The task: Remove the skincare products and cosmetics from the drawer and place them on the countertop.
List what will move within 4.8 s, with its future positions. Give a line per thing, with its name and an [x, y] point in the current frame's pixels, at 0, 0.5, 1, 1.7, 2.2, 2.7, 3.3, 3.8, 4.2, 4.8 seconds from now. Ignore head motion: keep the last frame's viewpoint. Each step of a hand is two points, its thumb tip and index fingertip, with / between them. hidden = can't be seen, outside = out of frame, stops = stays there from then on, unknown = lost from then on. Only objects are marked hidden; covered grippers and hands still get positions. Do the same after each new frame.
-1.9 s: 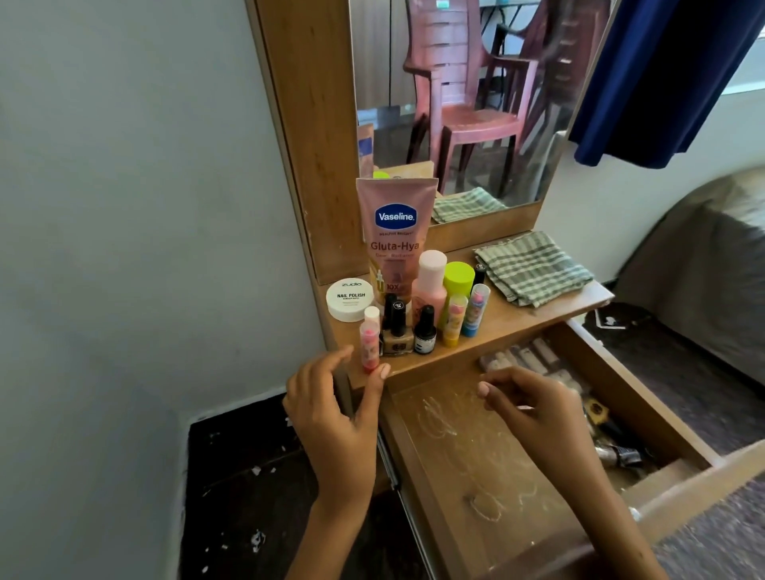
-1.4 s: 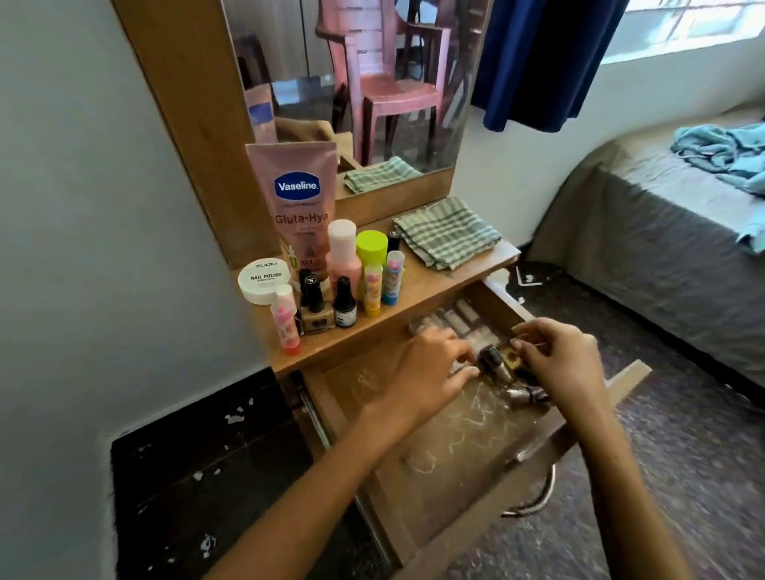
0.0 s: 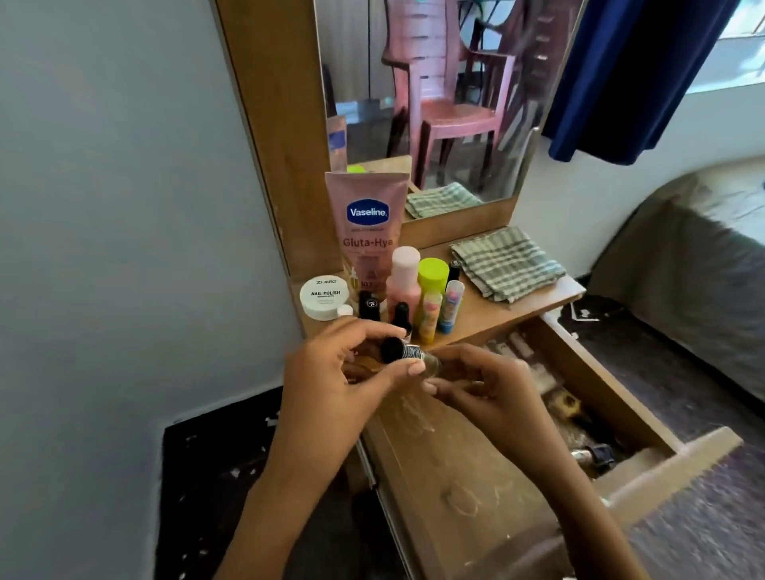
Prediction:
gold nail polish with black cap: [409, 355] [287, 287] [307, 305] [329, 306] stops
rose-gold nail polish with dark square cap: [593, 456] [593, 456] [593, 456] [593, 456] [600, 455] [605, 455] [532, 365] [500, 308] [480, 302] [475, 286]
left hand: [424, 363]/[414, 328] [277, 271]/[268, 255] [318, 299]/[313, 273] [304, 294]/[298, 272] [487, 351]/[497, 342] [589, 457]/[581, 439] [516, 389]/[506, 361] [484, 376]/[480, 344] [483, 385]/[480, 365] [558, 404]/[568, 397]
right hand: [424, 389]/[419, 359] [432, 381]/[422, 364] [462, 383]/[446, 366] [469, 379]/[459, 367] [483, 389]/[476, 370] [615, 411]/[603, 390] [505, 372]/[520, 340] [468, 316]/[484, 296] [470, 330]/[472, 291] [589, 419]/[583, 399]

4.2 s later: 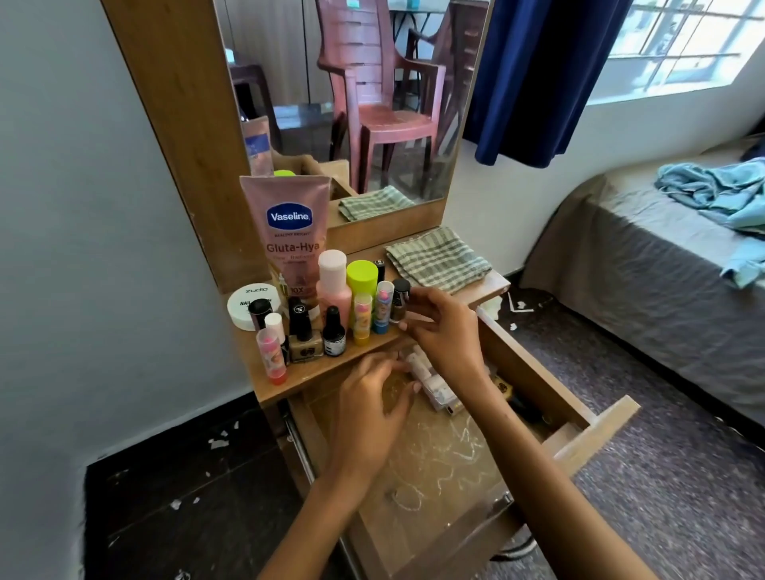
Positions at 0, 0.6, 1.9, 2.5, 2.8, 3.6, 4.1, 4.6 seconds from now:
rose-gold nail polish with dark square cap: [399, 300] [389, 285] stops
yellow nail polish with tall black cap: [509, 393] [509, 400] [437, 305] [403, 298] stops
small clear pinkish bottle with black cap: hidden hidden hidden hidden [460, 402] [448, 394] [348, 348] [315, 343]
left hand: [420, 382]/[417, 362] [494, 393]/[503, 385] [443, 389]/[417, 331] [441, 398]/[400, 341] [442, 402]/[434, 372] [446, 399]/[443, 386] [329, 415]/[321, 382] [317, 410]/[319, 387]
right hand: [407, 329]/[407, 291] [520, 403]/[513, 386] [419, 322]/[429, 306] [402, 317]/[406, 295] [473, 327]/[473, 306] [453, 370]/[451, 366] [328, 375]/[342, 357] [306, 361]/[320, 354]

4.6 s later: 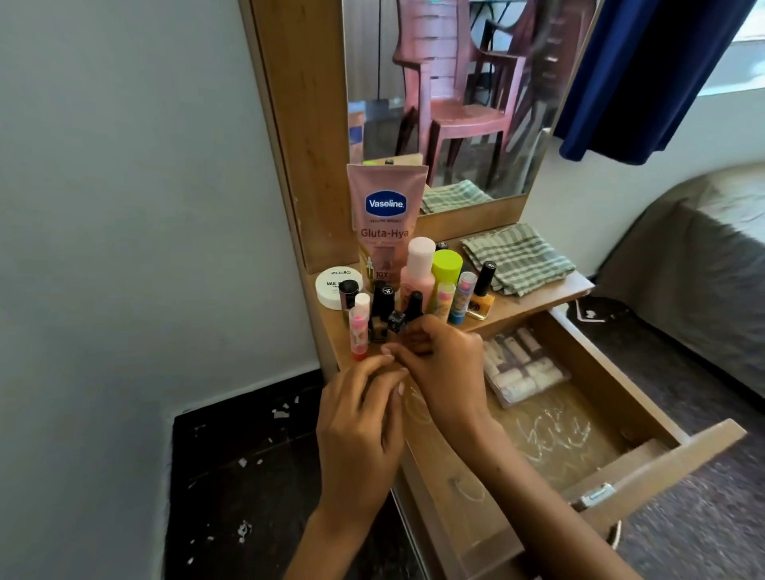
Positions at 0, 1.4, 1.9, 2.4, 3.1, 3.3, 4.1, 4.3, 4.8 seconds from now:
clear plastic box of false nails: [521, 366] [537, 366] [542, 367] [554, 354] [606, 343] [612, 290] [506, 252] stops
green checked rag: [518, 258] [518, 258] [518, 258] [518, 258] [518, 258] [518, 258] [518, 258] [518, 258] [559, 270]
left hand: [398, 387]/[400, 367] [524, 403]/[516, 373] [544, 402]/[532, 382] [534, 375]/[525, 369] [591, 372]/[612, 353] [595, 329]/[621, 303] [533, 358]/[515, 291] [550, 349]/[531, 284] [542, 314]/[529, 259]
right hand: [388, 342]/[401, 337] [537, 401]/[545, 404] [547, 407]/[556, 411] [540, 401]/[535, 362] [603, 358]/[599, 342] [626, 309]/[617, 291] [524, 287]/[517, 265] [558, 278]/[550, 258] [555, 276]/[560, 260]

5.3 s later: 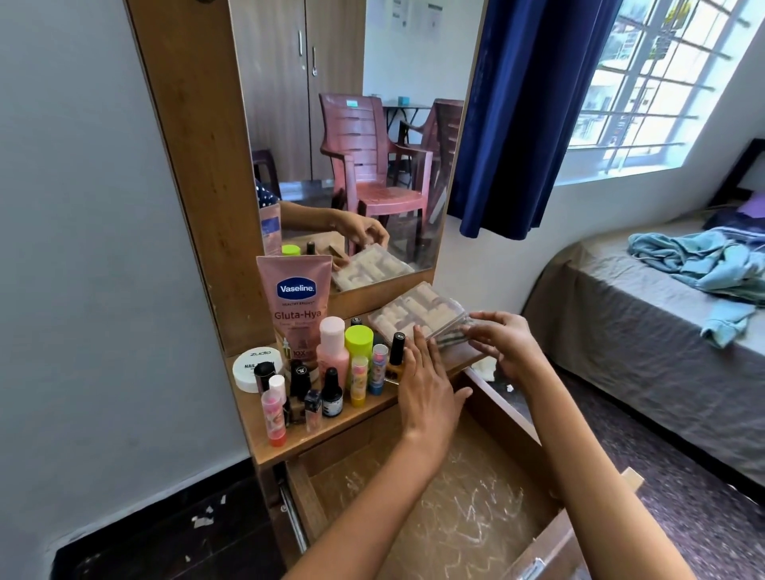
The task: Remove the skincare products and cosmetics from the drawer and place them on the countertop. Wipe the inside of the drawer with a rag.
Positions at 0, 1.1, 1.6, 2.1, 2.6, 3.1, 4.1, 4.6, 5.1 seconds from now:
green checked rag: [453, 335] [526, 409] [461, 464] [396, 488] [398, 483] [438, 458] [364, 494] [412, 473] [384, 487]
left hand: [466, 375]/[424, 326] [470, 403]/[442, 342] [363, 527]/[354, 459] [358, 549]/[344, 471] [357, 563]/[323, 465] [358, 562]/[327, 465] [356, 556]/[329, 466] [357, 563]/[324, 466] [362, 563]/[316, 464]
right hand: [464, 331]/[467, 319] [539, 398]/[541, 370] [511, 414]/[506, 388] [433, 462]/[427, 435] [374, 508]/[383, 450] [431, 452]/[428, 418] [339, 545]/[330, 479] [408, 504]/[386, 461] [373, 525]/[352, 476]

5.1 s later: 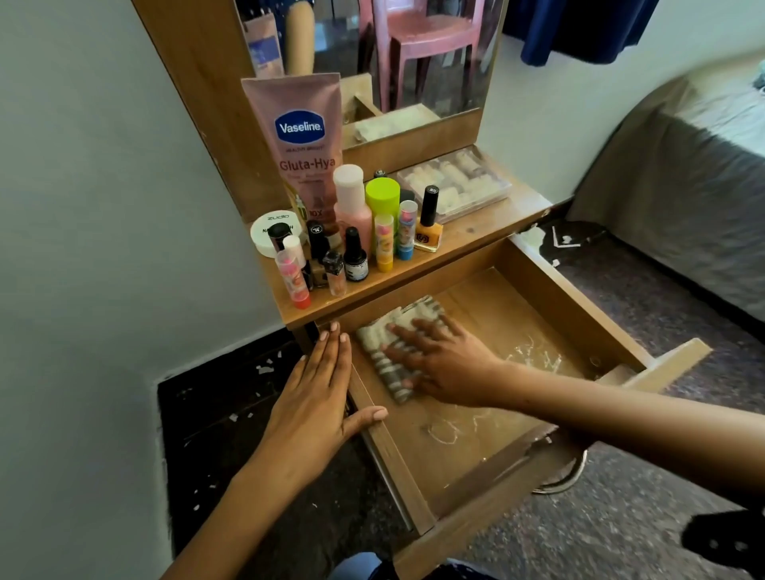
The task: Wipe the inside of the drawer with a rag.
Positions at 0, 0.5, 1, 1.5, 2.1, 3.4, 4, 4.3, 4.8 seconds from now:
green checked rag: [406, 346] [406, 345] [413, 379] [445, 348] [471, 335] [528, 332] [502, 299] [534, 337] [502, 297]
left hand: [387, 408]/[343, 325] [389, 404]/[346, 323] [386, 410]/[346, 324] [414, 394]/[390, 323] [420, 356]/[402, 308] [415, 347]/[409, 335] [396, 353]/[397, 347] [398, 356]/[398, 348] [394, 352]/[397, 340]
right hand: [402, 378]/[382, 337] [387, 376]/[367, 340] [417, 418]/[374, 390] [438, 390]/[402, 353] [451, 372]/[440, 323] [469, 360]/[514, 311] [444, 326]/[483, 277] [472, 355]/[522, 313] [444, 319]/[479, 274]

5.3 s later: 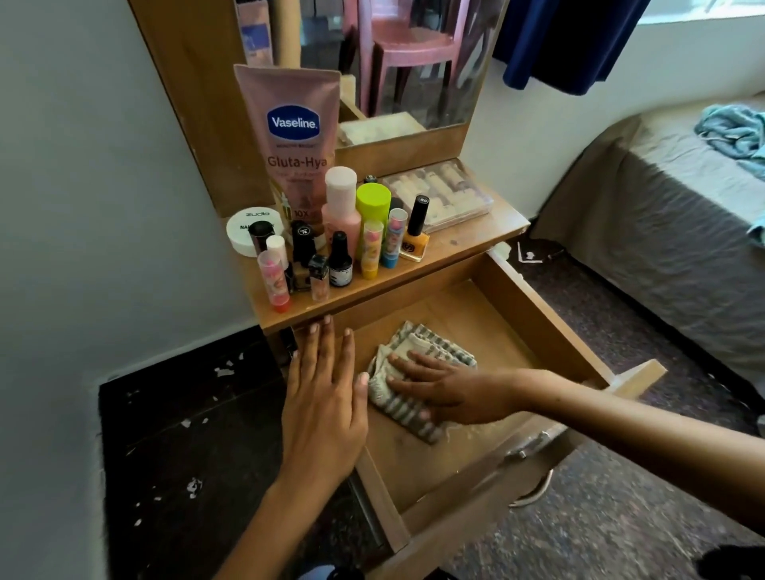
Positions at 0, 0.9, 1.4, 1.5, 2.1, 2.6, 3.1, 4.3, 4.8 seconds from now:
green checked rag: [420, 379] [460, 411] [410, 443] [412, 435] [428, 428] [478, 380] [506, 358] [463, 392] [505, 371]
left hand: [360, 369]/[345, 324] [364, 374]/[351, 334] [363, 375]/[348, 331] [363, 375]/[349, 330] [369, 375]/[350, 336] [394, 345]/[401, 341] [393, 352]/[402, 328] [383, 360]/[392, 342] [385, 367]/[393, 349]
right hand: [420, 408]/[385, 373] [463, 433]/[443, 393] [401, 474]/[383, 436] [397, 455]/[383, 420] [428, 450]/[397, 406] [419, 427]/[439, 360] [451, 376]/[482, 341] [410, 424]/[433, 370] [440, 376]/[490, 348]

